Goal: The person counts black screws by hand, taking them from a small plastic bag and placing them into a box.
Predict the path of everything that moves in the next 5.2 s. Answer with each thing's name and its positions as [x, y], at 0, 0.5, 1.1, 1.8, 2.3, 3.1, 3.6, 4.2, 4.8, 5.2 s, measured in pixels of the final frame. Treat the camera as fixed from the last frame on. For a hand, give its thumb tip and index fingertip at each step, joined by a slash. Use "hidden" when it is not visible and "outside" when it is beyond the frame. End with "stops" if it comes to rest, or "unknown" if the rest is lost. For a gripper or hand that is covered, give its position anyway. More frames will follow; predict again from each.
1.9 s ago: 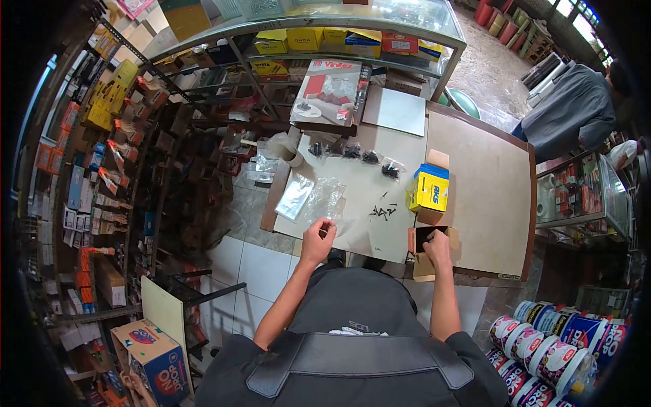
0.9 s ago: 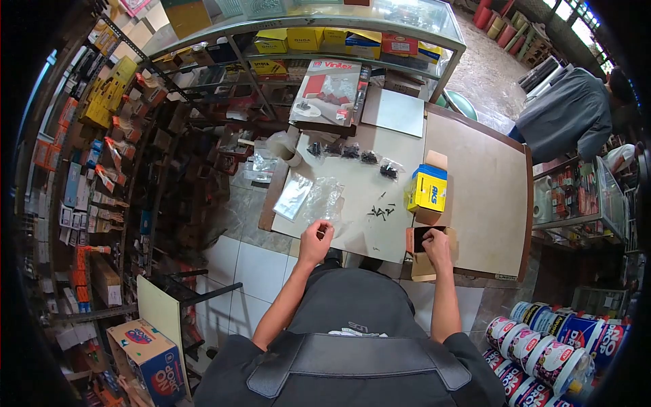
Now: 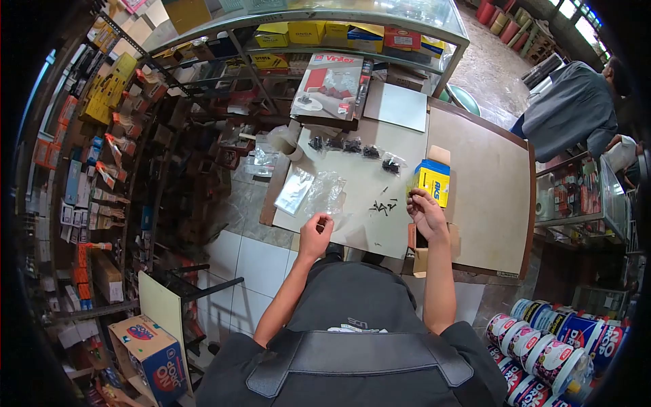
pinch of black screws: [412, 197] [384, 205] hidden hidden hidden hidden hidden hidden hidden hidden
right hand: [416, 197]/[414, 192] [389, 202]/[387, 200] [432, 231]/[435, 232] [427, 236]/[436, 234] [426, 233]/[436, 232] [428, 232]/[433, 231] [432, 229]/[436, 232] [390, 206]/[389, 203] [420, 207]/[421, 203] [426, 233]/[436, 227]

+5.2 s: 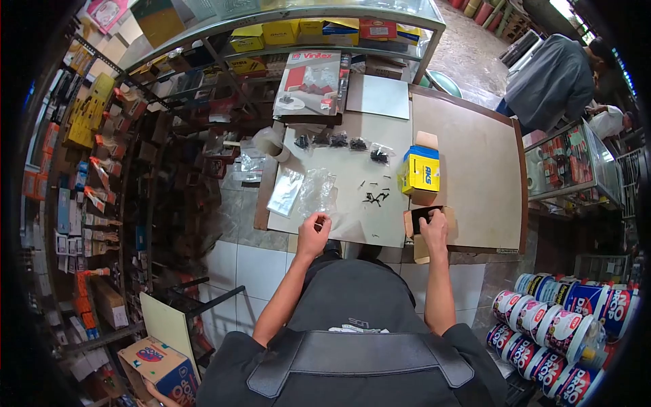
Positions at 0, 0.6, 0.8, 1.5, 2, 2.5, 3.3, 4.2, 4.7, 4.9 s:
small clear plastic bag: [343, 228] [350, 227] [352, 226] [357, 222] [361, 220] [362, 217] [357, 227] stops
pinch of black screws: hidden hidden hidden [430, 211] [391, 187] [382, 193] hidden hidden hidden hidden
left hand: [329, 220]/[327, 219] [336, 219]/[333, 218] [339, 218]/[336, 217] [342, 211]/[339, 210] [345, 204]/[342, 203] [345, 204]/[342, 202] [342, 220]/[339, 219] stops
right hand: [422, 219]/[431, 211] [418, 226]/[421, 223] [419, 225]/[422, 222] [430, 210]/[430, 208] [395, 180]/[391, 181] [385, 193]/[385, 190] [426, 213]/[428, 211] [417, 226]/[423, 220] [420, 225]/[424, 223] [427, 219]/[431, 218]

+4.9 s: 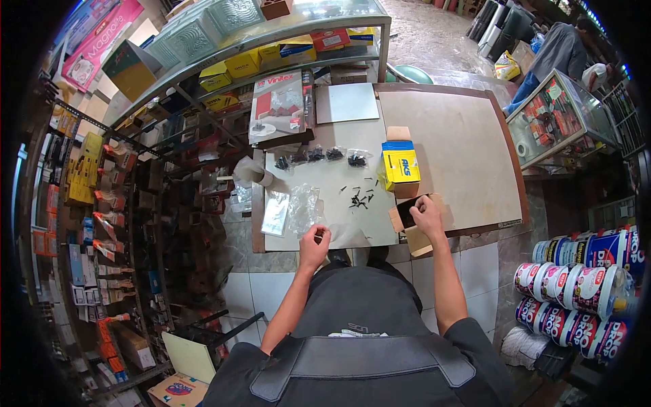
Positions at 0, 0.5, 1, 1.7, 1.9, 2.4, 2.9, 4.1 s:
right hand: [413, 210]/[416, 209] [379, 195]/[372, 192] [370, 192]/[367, 194] [414, 205]/[419, 202] [406, 221]/[415, 209] [410, 218]/[415, 209] [412, 217]/[416, 211] [421, 201]/[421, 203]

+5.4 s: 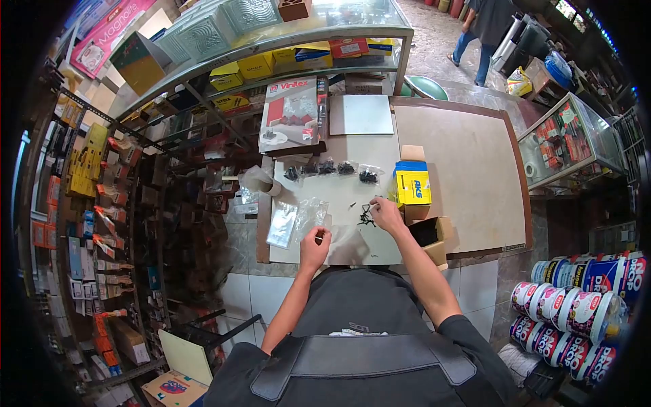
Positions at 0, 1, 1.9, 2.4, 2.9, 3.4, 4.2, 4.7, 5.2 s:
pinch of black screws: hidden hidden hidden hidden [424, 226] [388, 206] hidden hidden hidden
right hand: [375, 208]/[373, 202] [413, 241]/[421, 229] [417, 241]/[420, 234] [417, 237]/[421, 235] [426, 222]/[423, 227] [393, 201]/[392, 203] [396, 209]/[390, 209] [414, 235]/[420, 228] [411, 241]/[417, 234]

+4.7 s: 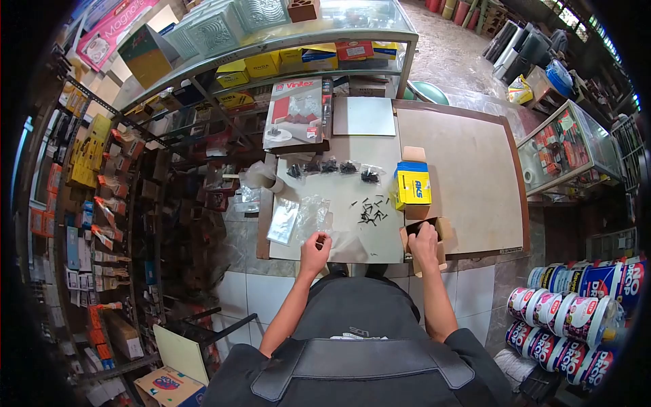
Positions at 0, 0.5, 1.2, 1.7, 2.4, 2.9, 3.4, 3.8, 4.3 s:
right hand: [413, 234]/[420, 227] [411, 240]/[416, 233] [411, 236]/[417, 234] [412, 236]/[416, 233] [411, 235]/[415, 231] [412, 235]/[416, 230] [413, 233]/[417, 230] [419, 231]/[421, 229] [405, 212]/[402, 215]

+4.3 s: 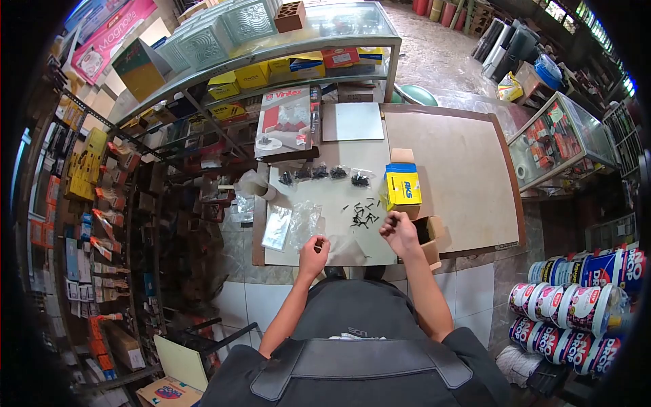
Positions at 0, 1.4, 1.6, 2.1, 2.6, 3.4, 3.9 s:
small clear plastic bag: [344, 248] [357, 241] [360, 244] [353, 248] [342, 247] [336, 248] [335, 248]
left hand: [328, 242]/[326, 241] [339, 230]/[337, 230] [342, 233]/[339, 233] [335, 239]/[333, 238] [324, 240]/[322, 239] [319, 239]/[317, 238] [318, 241]/[317, 240]
right hand: [395, 212]/[391, 216] [408, 245]/[415, 233] [409, 245]/[414, 235] [407, 244]/[411, 238] [413, 235]/[412, 232] [417, 217]/[415, 214] [366, 215]/[362, 214]

